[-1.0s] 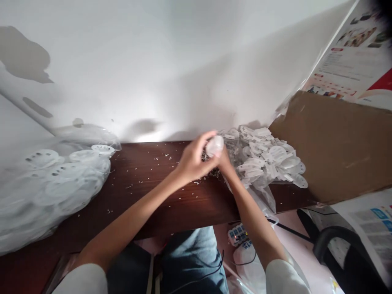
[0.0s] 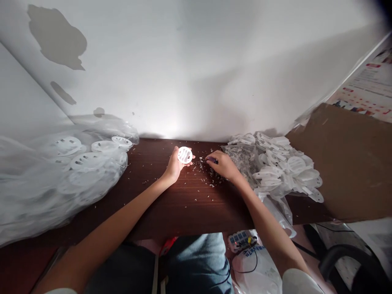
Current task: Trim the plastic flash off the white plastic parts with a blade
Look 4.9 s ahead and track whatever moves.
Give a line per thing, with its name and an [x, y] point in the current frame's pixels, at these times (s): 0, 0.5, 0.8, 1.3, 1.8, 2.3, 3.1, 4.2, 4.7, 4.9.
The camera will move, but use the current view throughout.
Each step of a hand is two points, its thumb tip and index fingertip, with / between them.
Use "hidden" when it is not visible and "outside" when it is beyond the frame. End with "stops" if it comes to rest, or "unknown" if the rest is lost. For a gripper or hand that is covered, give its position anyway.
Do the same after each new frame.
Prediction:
purple-handled trimming blade: [212, 159] [220, 157] [218, 158] [220, 160] [233, 168] [242, 177] [229, 173] [231, 168] [223, 170] [227, 168]
right hand: [208, 162]/[205, 161] [218, 158]/[214, 158] [215, 161]/[212, 160] [218, 163]/[216, 164] [231, 173]/[229, 175] [240, 180]/[235, 181] [226, 178]/[227, 179] [227, 171]/[226, 173] [223, 173]/[221, 174] [226, 171]/[222, 170]

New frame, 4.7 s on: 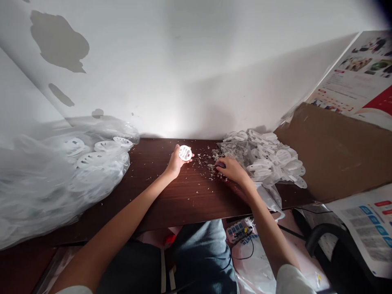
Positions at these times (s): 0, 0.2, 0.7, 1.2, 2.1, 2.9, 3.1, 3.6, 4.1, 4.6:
purple-handled trimming blade: [220, 164] [224, 163] [220, 163] [224, 155] [209, 143] [201, 149] [201, 150] [201, 149] [201, 148] [199, 150]
left hand: [178, 142]/[190, 149] [179, 143]/[190, 149] [179, 144]/[190, 150] [179, 143]/[190, 150] [183, 145]/[191, 150] [187, 147]/[195, 152] [187, 148]/[194, 151] [188, 149]/[193, 153] [186, 148]/[190, 151] [185, 147]/[188, 150]
right hand: [220, 167]/[218, 168] [222, 165]/[219, 164] [218, 165]/[217, 165] [223, 157]/[221, 159] [204, 146]/[207, 149] [195, 152]/[196, 155] [194, 153]/[196, 156] [195, 152]/[199, 155] [195, 151]/[197, 153] [194, 153]/[196, 153]

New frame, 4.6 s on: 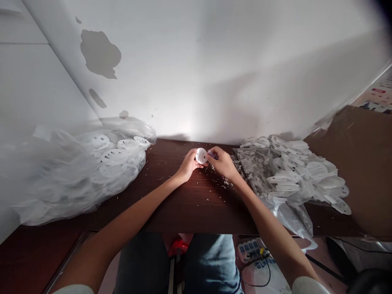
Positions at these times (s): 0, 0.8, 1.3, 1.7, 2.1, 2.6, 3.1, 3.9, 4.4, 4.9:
round white slotted plastic part: [201, 156] [203, 158] [203, 159] [201, 160] [198, 161] [197, 155] [200, 154] [214, 166] stops
purple-handled trimming blade: [213, 154] [216, 152] [217, 152] [214, 153] [210, 154] [208, 154] [210, 155] [237, 154] stops
left hand: [198, 149]/[202, 152] [200, 149]/[205, 155] [200, 150]/[203, 154] [199, 149]/[202, 153] [195, 148]/[200, 154] [190, 145]/[199, 155] [196, 151]/[201, 157] [211, 164]/[215, 166] stops
right hand: [207, 156]/[209, 156] [208, 153]/[207, 154] [206, 155]/[211, 157] [206, 155]/[207, 155] [202, 156]/[203, 157] [201, 157]/[203, 156] [203, 155]/[204, 153] [263, 139]/[240, 154] [255, 139]/[234, 155] [255, 140]/[238, 158]

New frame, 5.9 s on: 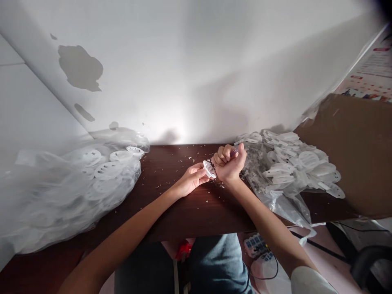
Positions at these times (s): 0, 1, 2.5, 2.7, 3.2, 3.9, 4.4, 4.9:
right hand: [242, 142]/[231, 161] [249, 140]/[235, 159] [249, 141]/[235, 160] [250, 141]/[236, 159] [248, 142]/[235, 161] stops

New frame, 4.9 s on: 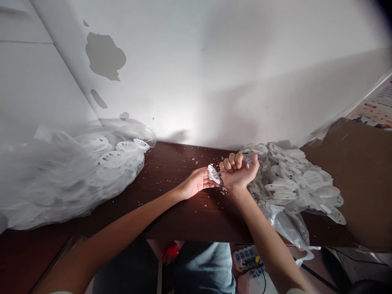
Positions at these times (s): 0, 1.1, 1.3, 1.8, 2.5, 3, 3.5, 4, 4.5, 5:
round white slotted plastic part: [214, 173] [214, 173] [213, 174] [214, 175] [215, 176] [215, 174] [214, 174] [215, 175] [215, 175] [200, 158]
purple-handled trimming blade: [239, 165] [238, 165] [238, 165] [236, 166] [239, 163] [240, 163] [241, 164] [241, 164] [241, 165] [214, 161]
left hand: [209, 170]/[216, 174] [210, 169]/[217, 174] [209, 170]/[216, 174] [211, 172]/[214, 174] [211, 174]/[216, 173] [211, 173]/[217, 173] [210, 173]/[215, 172] [210, 174]/[216, 173] [211, 174]/[216, 171] [194, 154]/[204, 159]
right hand: [256, 153]/[240, 169] [256, 152]/[240, 170] [256, 152]/[240, 170] [250, 155]/[238, 171] [260, 153]/[241, 169] [260, 154]/[241, 170] [261, 153]/[242, 169] [261, 154]/[242, 170] [262, 154]/[244, 169] [208, 161]/[207, 160]

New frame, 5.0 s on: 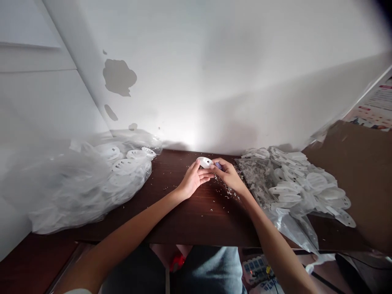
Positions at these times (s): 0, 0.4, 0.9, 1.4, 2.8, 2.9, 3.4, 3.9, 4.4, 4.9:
purple-handled trimming blade: [218, 165] [220, 164] [213, 169] [212, 171] [210, 170] [209, 170] [210, 170] [210, 170] [210, 170] [207, 169]
left hand: [199, 159]/[209, 164] [211, 171]/[210, 165] [207, 168]/[203, 162] [206, 169]/[204, 163] [204, 167]/[200, 157] stops
right hand: [212, 165]/[211, 165] [213, 164]/[214, 167] [208, 172]/[208, 166] [209, 172]/[208, 169] [208, 170]/[207, 171] stops

